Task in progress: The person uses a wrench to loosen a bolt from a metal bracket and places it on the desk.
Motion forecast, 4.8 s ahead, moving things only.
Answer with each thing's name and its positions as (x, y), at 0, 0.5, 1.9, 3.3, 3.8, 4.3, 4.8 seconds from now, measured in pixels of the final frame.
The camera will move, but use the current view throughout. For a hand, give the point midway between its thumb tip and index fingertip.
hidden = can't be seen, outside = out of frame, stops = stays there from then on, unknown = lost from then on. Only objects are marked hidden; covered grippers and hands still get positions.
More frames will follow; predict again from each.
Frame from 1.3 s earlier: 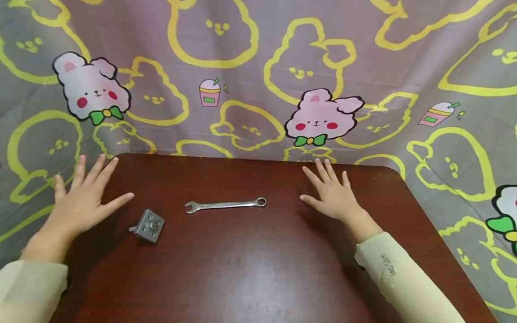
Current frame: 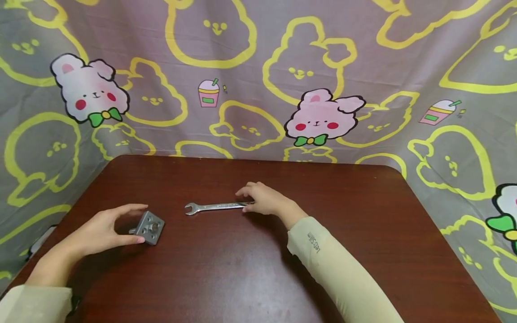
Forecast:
silver combination wrench: (225, 206) (225, 206) (228, 202) (253, 198) (267, 203) (274, 205) (281, 205)
gray square metal bracket with bolt: (150, 228) (150, 227) (152, 228) (201, 209) (224, 199) (233, 197) (239, 196)
left hand: (144, 224) (147, 226) (151, 229) (200, 211) (221, 202) (231, 200) (236, 199)
right hand: (238, 204) (242, 206) (246, 206) (276, 209) (292, 216) (297, 216) (305, 217)

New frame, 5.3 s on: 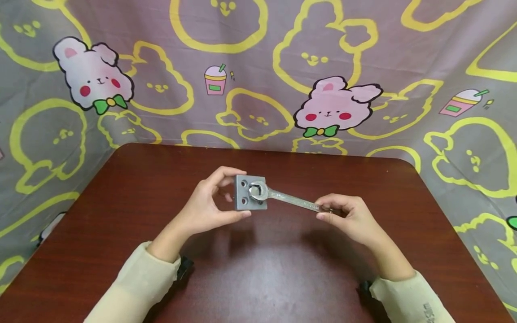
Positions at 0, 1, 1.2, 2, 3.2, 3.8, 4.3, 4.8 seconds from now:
silver combination wrench: (292, 200) (297, 202) (298, 205) (305, 196) (294, 191) (293, 193) (287, 190) (302, 182)
gray square metal bracket with bolt: (251, 193) (251, 199) (252, 208) (255, 208) (254, 179) (261, 217) (263, 226) (257, 206)
left hand: (246, 195) (245, 199) (248, 208) (252, 208) (249, 181) (258, 215) (260, 223) (253, 207)
right hand: (318, 213) (321, 212) (321, 209) (323, 194) (315, 204) (307, 183) (299, 172) (322, 170)

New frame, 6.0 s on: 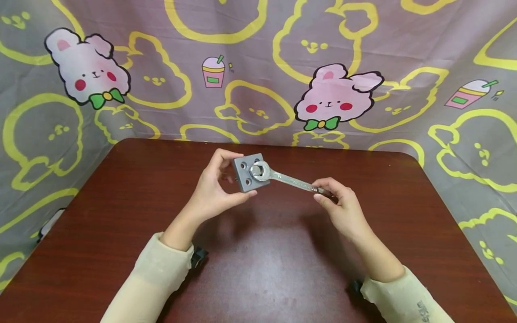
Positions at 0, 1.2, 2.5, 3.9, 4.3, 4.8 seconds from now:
silver combination wrench: (292, 181) (292, 188) (299, 172) (289, 177) (289, 187) (297, 172)
gray square metal bracket with bolt: (251, 172) (258, 217) (250, 170) (249, 181) (257, 212) (254, 199)
left hand: (247, 176) (255, 216) (245, 174) (245, 183) (254, 211) (250, 201)
right hand: (313, 193) (307, 174) (320, 178) (308, 176) (303, 174) (314, 165)

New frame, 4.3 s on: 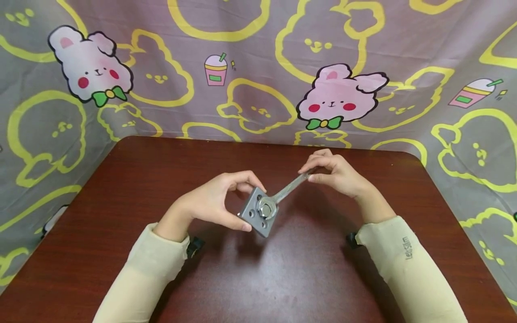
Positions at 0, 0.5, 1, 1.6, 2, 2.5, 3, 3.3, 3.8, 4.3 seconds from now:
silver combination wrench: (291, 187) (299, 172) (298, 171) (290, 172) (288, 171) (289, 185) (288, 188) (291, 186) (302, 167) (294, 173)
gray square metal bracket with bolt: (259, 212) (257, 199) (250, 170) (246, 161) (247, 164) (253, 202) (252, 217) (255, 214) (251, 177) (244, 160)
left hand: (256, 211) (252, 201) (245, 174) (242, 165) (242, 168) (250, 202) (251, 216) (252, 214) (246, 180) (240, 163)
right hand: (305, 174) (316, 165) (319, 176) (310, 181) (308, 177) (304, 178) (303, 175) (309, 172) (324, 171) (316, 182)

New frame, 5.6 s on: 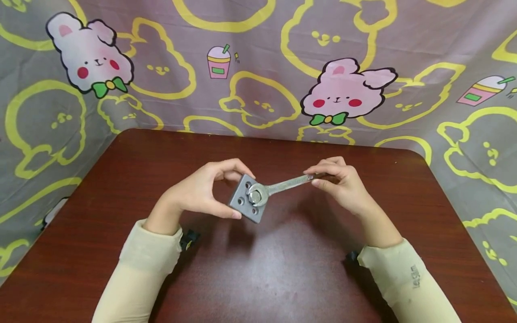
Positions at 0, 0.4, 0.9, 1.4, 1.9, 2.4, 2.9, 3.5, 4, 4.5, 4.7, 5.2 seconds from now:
silver combination wrench: (288, 184) (288, 192) (293, 185) (302, 164) (294, 168) (286, 168) (293, 175) (290, 185) (292, 180) (300, 166) (296, 168) (292, 168)
gray square metal bracket with bolt: (249, 198) (255, 220) (254, 214) (250, 167) (246, 155) (238, 150) (249, 180) (251, 212) (251, 209) (248, 172) (246, 162) (246, 160)
left hand: (246, 198) (253, 218) (250, 212) (244, 171) (240, 158) (234, 155) (243, 182) (246, 211) (247, 208) (241, 175) (240, 166) (240, 164)
right hand: (309, 177) (307, 178) (314, 172) (325, 170) (316, 181) (308, 183) (316, 177) (311, 173) (313, 169) (321, 170) (319, 173) (316, 176)

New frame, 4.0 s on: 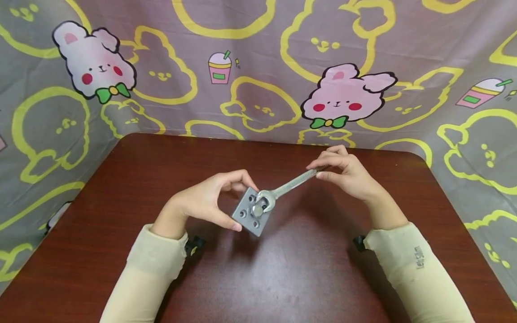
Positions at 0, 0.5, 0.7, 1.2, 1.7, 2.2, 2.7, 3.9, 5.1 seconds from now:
silver combination wrench: (293, 183) (301, 169) (296, 171) (293, 171) (289, 173) (288, 191) (290, 195) (299, 186) (285, 188)
gray square metal bracket with bolt: (253, 212) (250, 175) (247, 166) (247, 164) (250, 174) (255, 217) (259, 231) (251, 179) (247, 208)
left hand: (248, 211) (243, 178) (241, 169) (241, 167) (243, 177) (251, 215) (255, 228) (245, 181) (242, 207)
right hand: (314, 172) (322, 173) (320, 176) (316, 179) (314, 176) (309, 178) (306, 175) (322, 193) (308, 179)

